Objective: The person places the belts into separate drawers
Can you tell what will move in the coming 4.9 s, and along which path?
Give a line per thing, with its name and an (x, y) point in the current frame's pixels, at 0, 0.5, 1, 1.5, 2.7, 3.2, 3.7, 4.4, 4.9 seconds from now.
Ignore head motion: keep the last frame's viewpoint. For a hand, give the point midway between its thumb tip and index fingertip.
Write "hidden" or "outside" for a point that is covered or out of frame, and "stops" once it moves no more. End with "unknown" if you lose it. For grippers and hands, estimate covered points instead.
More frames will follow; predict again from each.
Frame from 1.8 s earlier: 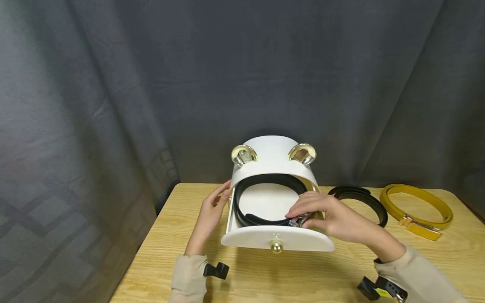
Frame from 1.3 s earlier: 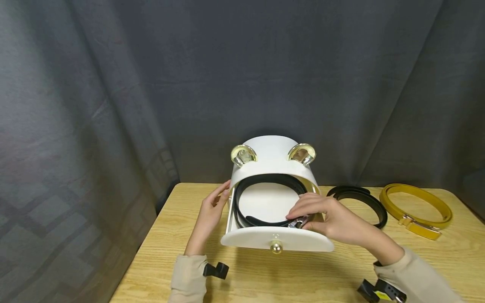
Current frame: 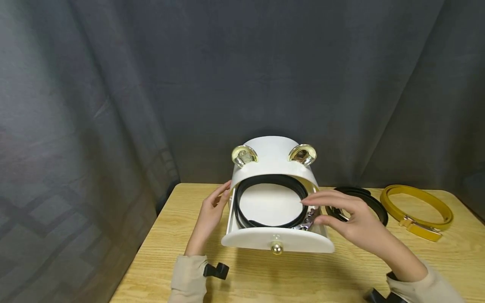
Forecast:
right hand: (312, 216) (318, 217) (317, 228) (315, 241) (289, 260) (287, 257) (282, 255) stops

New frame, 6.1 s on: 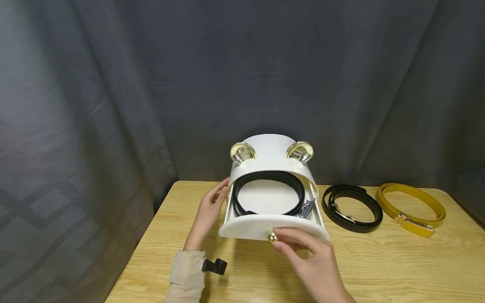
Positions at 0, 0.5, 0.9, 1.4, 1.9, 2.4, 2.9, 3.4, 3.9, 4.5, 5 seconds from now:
white arched drawer with gold knob: (273, 214) (273, 211) (273, 210) (274, 209) (273, 208) (274, 206) (273, 205) (273, 204) (272, 203) stops
right hand: (277, 242) (277, 239) (277, 236) (278, 234) (278, 232) (277, 229) (277, 228) (276, 226) (275, 224) (275, 219) (275, 216)

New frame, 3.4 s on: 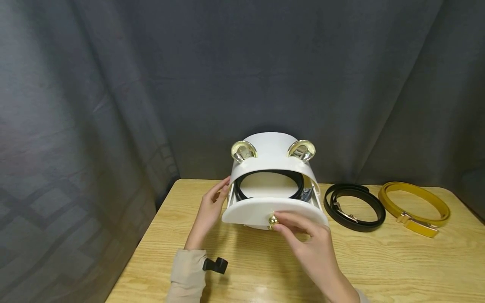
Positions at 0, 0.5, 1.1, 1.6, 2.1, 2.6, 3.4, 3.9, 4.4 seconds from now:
white arched drawer with gold knob: (274, 203) (273, 202) (272, 199) (273, 198) (273, 196) (273, 195) stops
right hand: (277, 225) (276, 222) (276, 218) (276, 215) (276, 212) (276, 210) (276, 208) stops

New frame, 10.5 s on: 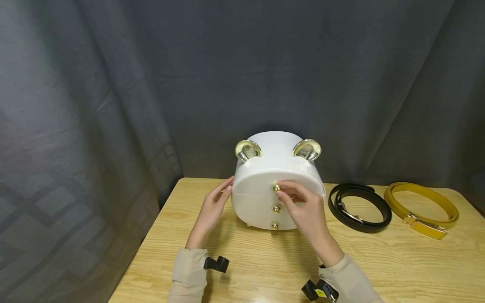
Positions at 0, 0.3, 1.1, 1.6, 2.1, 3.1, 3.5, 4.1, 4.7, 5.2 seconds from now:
right hand: (280, 191) (280, 192) (284, 206) (284, 209) (279, 213) (277, 214) (278, 215) (277, 217) (278, 221) (279, 225)

